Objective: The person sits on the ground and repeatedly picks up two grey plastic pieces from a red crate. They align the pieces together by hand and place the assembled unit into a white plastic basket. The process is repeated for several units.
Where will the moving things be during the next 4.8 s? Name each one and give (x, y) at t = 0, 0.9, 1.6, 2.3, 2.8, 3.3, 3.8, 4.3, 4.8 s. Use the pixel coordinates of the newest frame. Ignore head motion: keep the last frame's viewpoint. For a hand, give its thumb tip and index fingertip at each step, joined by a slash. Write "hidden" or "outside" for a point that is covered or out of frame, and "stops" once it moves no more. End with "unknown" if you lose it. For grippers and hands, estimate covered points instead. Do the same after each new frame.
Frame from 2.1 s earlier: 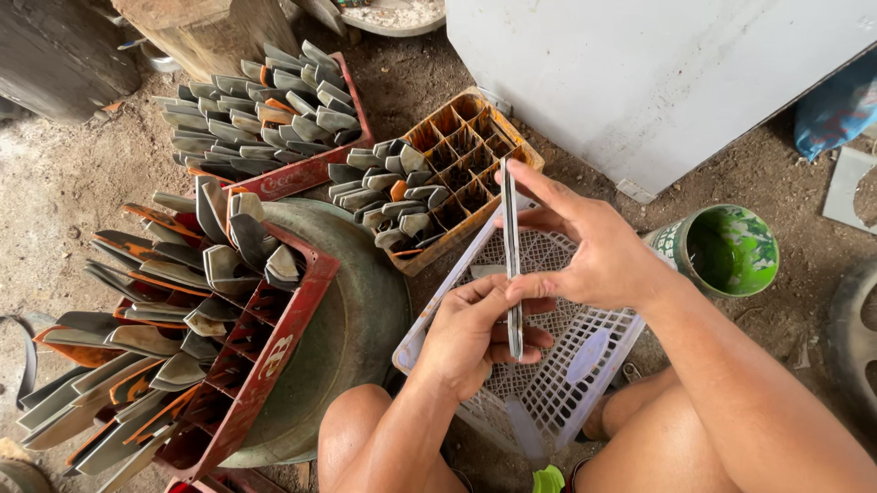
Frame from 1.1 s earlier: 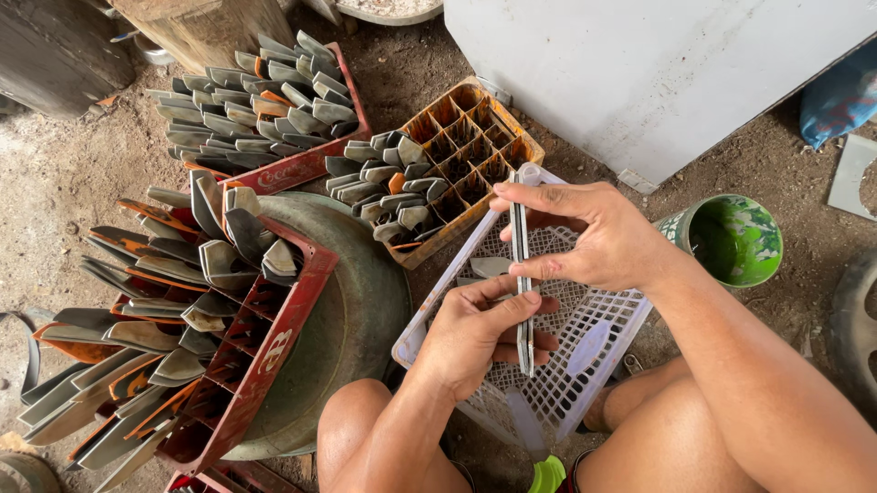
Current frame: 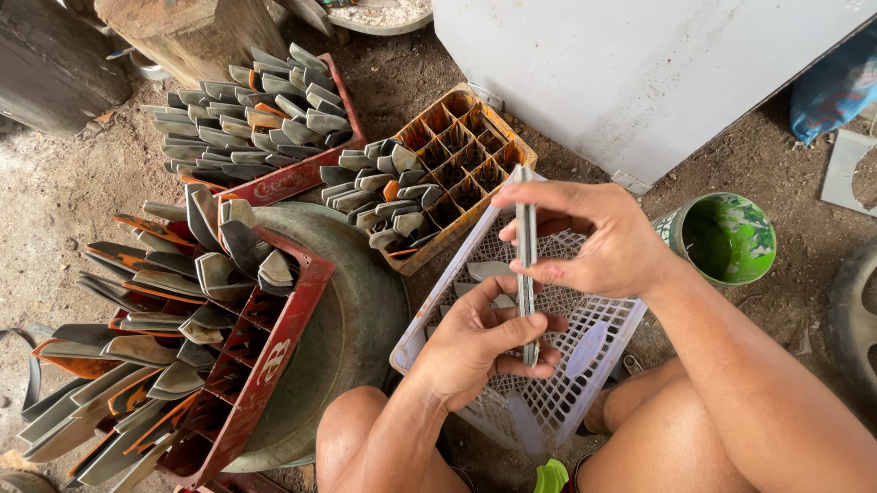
stacked grey curved plastic pieces: (526, 266) (516, 282) (520, 253) (525, 246) (538, 255) (504, 253) (526, 281) (519, 288) (523, 290)
left hand: (523, 307)/(534, 297) (496, 293)/(520, 327) (530, 299)/(504, 286) (533, 292)/(527, 288) (521, 284)/(526, 299) (463, 243)/(513, 286) (505, 258)/(528, 307) (506, 260)/(528, 309) (503, 262)/(537, 311)
right hand: (524, 272)/(507, 195) (556, 237)/(506, 214) (523, 221)/(495, 193) (516, 228)/(497, 199) (551, 149)/(547, 205) (538, 129)/(523, 189) (545, 149)/(535, 222) (524, 145)/(521, 216) (546, 142)/(525, 221)

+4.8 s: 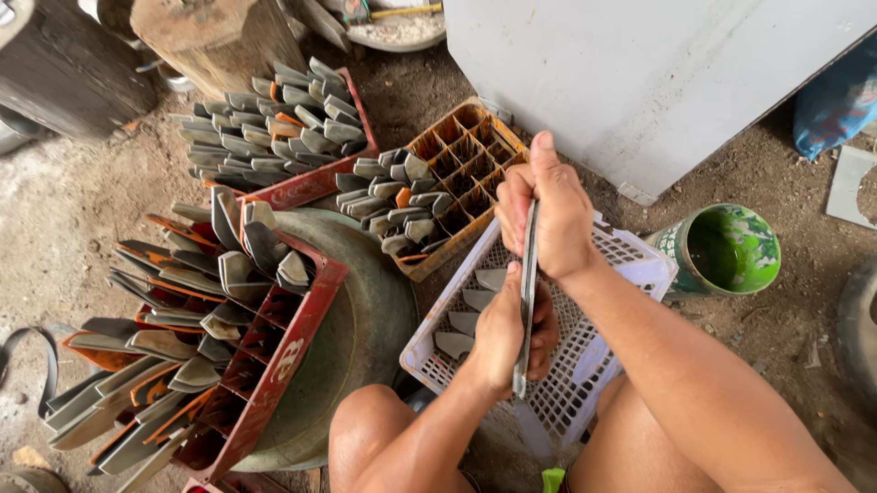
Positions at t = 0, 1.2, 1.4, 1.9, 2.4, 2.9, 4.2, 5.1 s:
stacked grey curved plastic pieces: (528, 290) (520, 268) (517, 261) (523, 265) (524, 250) (529, 262) (507, 235) (556, 273)
left hand: (508, 262)/(541, 312) (533, 292)/(526, 257) (533, 289)/(535, 280) (534, 299)/(532, 265) (535, 309)/(543, 295) (533, 300)/(514, 318) (507, 252)/(509, 260) (522, 333)/(489, 331)
right hand: (552, 145)/(531, 222) (499, 254)/(490, 226) (499, 272)/(492, 168) (506, 264)/(493, 168) (500, 264)/(502, 166) (543, 165)/(517, 219) (529, 176)/(513, 172) (554, 281)/(552, 245)

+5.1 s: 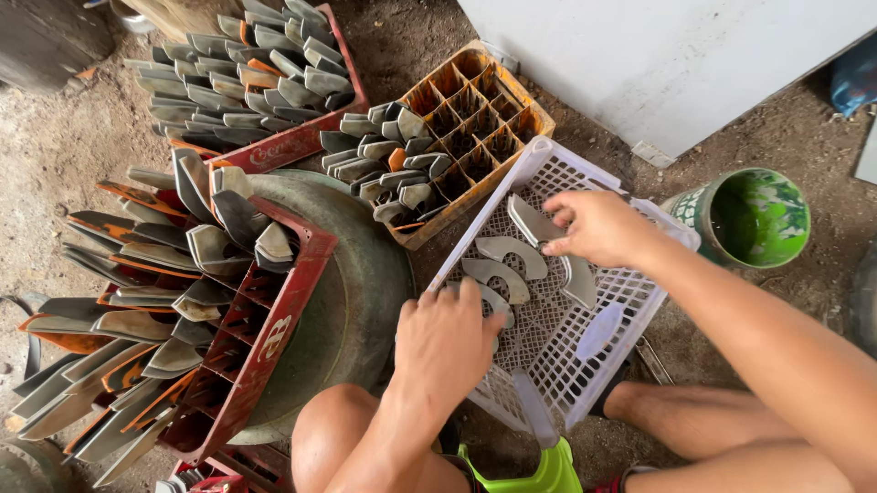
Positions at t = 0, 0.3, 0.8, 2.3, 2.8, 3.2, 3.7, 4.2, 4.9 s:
stacked grey curved plastic pieces: (551, 244) (529, 232) (522, 229) (524, 232) (540, 240) (511, 258) stops
left hand: (514, 321)/(478, 317) (521, 409)/(481, 381) (516, 423)/(477, 368) (520, 417)/(479, 368) (521, 405)/(494, 384) (495, 406)/(488, 380) (483, 437)/(474, 415) (301, 291)/(242, 259) (292, 274)/(249, 241)
right hand: (549, 253)/(547, 212) (535, 239)/(526, 214) (524, 236)/(513, 212) (522, 239)/(512, 213) (541, 246)/(543, 224) (434, 261)/(434, 249) (314, 354)/(304, 346) (308, 248)/(264, 207) (306, 250)/(260, 225)

